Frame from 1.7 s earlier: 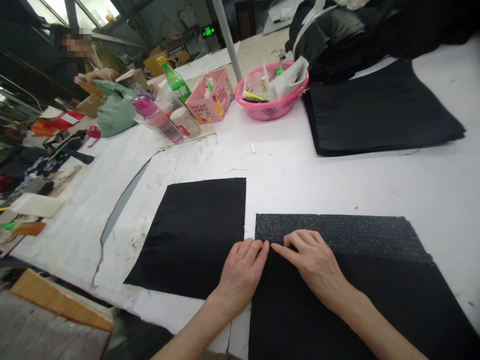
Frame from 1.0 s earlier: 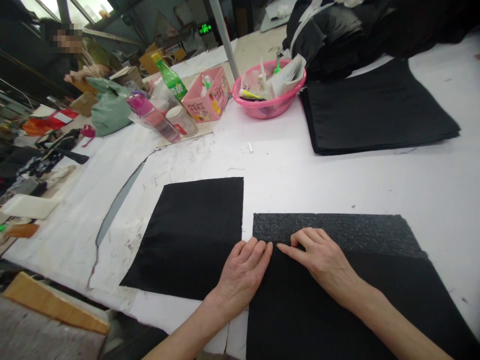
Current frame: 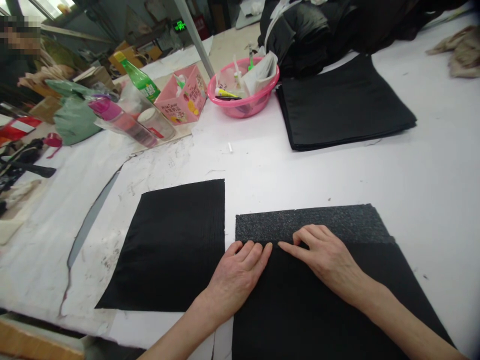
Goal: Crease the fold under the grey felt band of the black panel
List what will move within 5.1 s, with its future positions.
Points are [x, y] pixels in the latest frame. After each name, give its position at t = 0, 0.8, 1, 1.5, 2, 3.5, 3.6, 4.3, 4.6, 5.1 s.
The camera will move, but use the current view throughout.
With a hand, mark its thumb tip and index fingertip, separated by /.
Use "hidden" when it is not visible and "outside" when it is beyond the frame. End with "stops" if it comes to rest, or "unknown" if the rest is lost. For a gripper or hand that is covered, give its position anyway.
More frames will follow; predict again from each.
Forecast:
black fabric panel with folded edge: [324, 305] [328, 308] [328, 309] [334, 308] [338, 307] [335, 301] [334, 300] [330, 298] stops
left hand: [256, 261]/[272, 246] [269, 259]/[287, 246] [274, 260]/[292, 246] [282, 259]/[304, 247] [297, 259]/[318, 247] [328, 260]/[353, 247] [330, 260]/[354, 248] [346, 262]/[368, 248] [351, 261]/[373, 248] [366, 262]/[383, 248]
right hand: [297, 249]/[282, 244] [313, 252]/[296, 246] [316, 252]/[300, 246] [342, 250]/[321, 245] [349, 253]/[329, 246] [396, 253]/[370, 246] [398, 253]/[372, 246] [401, 256]/[376, 247] [420, 257]/[389, 248] [423, 257]/[395, 246]

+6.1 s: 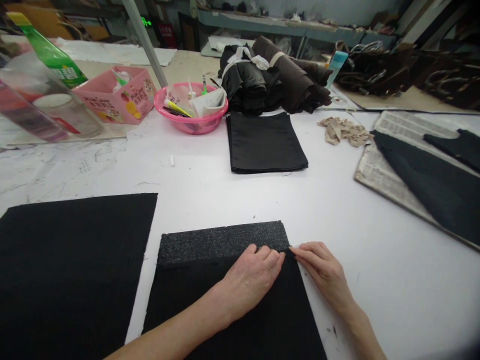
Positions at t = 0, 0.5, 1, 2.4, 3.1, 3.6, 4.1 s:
black fabric panel with folded edge: [231, 311] [230, 311] [230, 312] [231, 324] [224, 338] [224, 343] [223, 358]
left hand: [276, 268]/[285, 256] [276, 268]/[286, 255] [279, 267]/[284, 259] [239, 277]/[247, 260] [161, 301]/[174, 285] [161, 300]/[172, 293] [223, 284]/[228, 273]
right hand: [304, 258]/[295, 250] [302, 261]/[293, 254] [302, 261]/[292, 253] [304, 269]/[290, 251] [281, 267]/[278, 258] [261, 265]/[265, 268] [262, 286]/[266, 282]

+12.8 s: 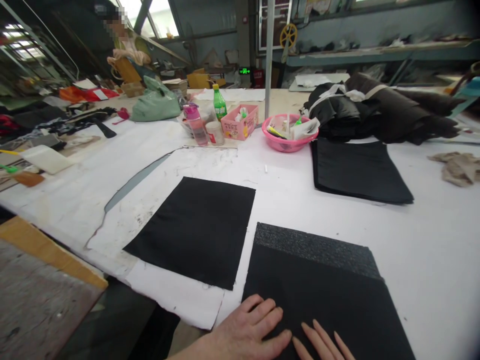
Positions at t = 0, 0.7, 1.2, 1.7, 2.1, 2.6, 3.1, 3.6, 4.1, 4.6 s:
black fabric panel with folded edge: [317, 316] [316, 310] [316, 304] [316, 303] [317, 307] [318, 305] [317, 297] [318, 291] stops
left hand: [279, 351]/[289, 334] outside/[283, 357] [276, 268]/[283, 260] [265, 257]/[258, 241] [274, 256]/[270, 255] [276, 256]/[271, 254] [273, 254]/[270, 249] [263, 246]/[265, 248] stops

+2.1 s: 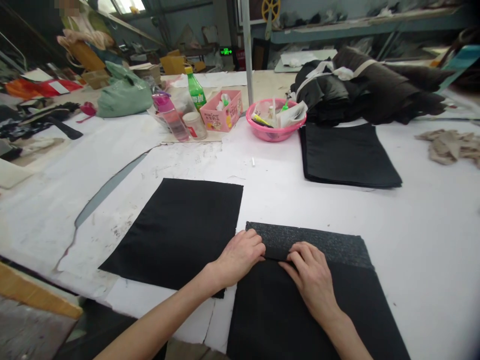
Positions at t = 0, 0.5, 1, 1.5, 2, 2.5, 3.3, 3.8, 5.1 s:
black fabric panel with folded edge: [309, 308] [310, 306] [309, 299] [310, 293] [310, 291] [310, 291] [311, 292] [311, 294] [314, 304]
left hand: [265, 257]/[260, 256] [266, 257]/[261, 255] [263, 255]/[260, 250] [252, 248]/[255, 250] [251, 250]/[253, 249] [250, 250]/[254, 249] [249, 251]/[252, 249] [247, 249]/[253, 244] [256, 263]/[267, 252]
right hand: [286, 260]/[290, 261] [371, 267]/[381, 271] [271, 254]/[267, 249] [274, 253]/[264, 249] [274, 253]/[265, 250] [274, 252]/[262, 248] [272, 252]/[261, 246] [272, 251]/[261, 246] [285, 257]/[274, 250]

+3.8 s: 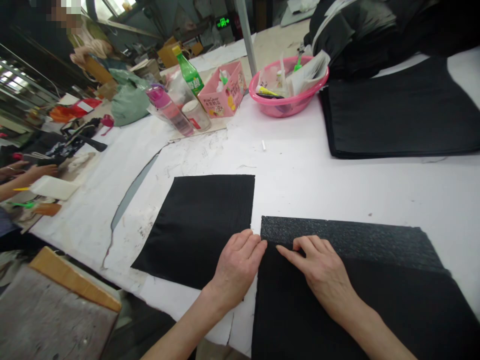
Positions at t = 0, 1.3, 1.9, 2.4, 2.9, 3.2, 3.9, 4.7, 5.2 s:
black fabric panel with folded edge: [351, 312] [356, 322] [361, 327] [362, 326] [363, 326] [364, 326] [368, 330] stops
left hand: [262, 251]/[270, 244] [275, 266]/[288, 252] [282, 265]/[298, 253] [291, 266]/[308, 254] [300, 266]/[318, 255] [303, 268]/[326, 258] [320, 270]/[343, 260] [335, 273]/[361, 265] [342, 274]/[370, 266]
right hand: [294, 252]/[280, 246] [312, 260]/[297, 250] [331, 262]/[313, 254] [338, 263]/[322, 255] [347, 265]/[329, 256] [366, 268]/[345, 259] [379, 271]/[357, 260] [400, 274]/[375, 264] [424, 280]/[395, 267]

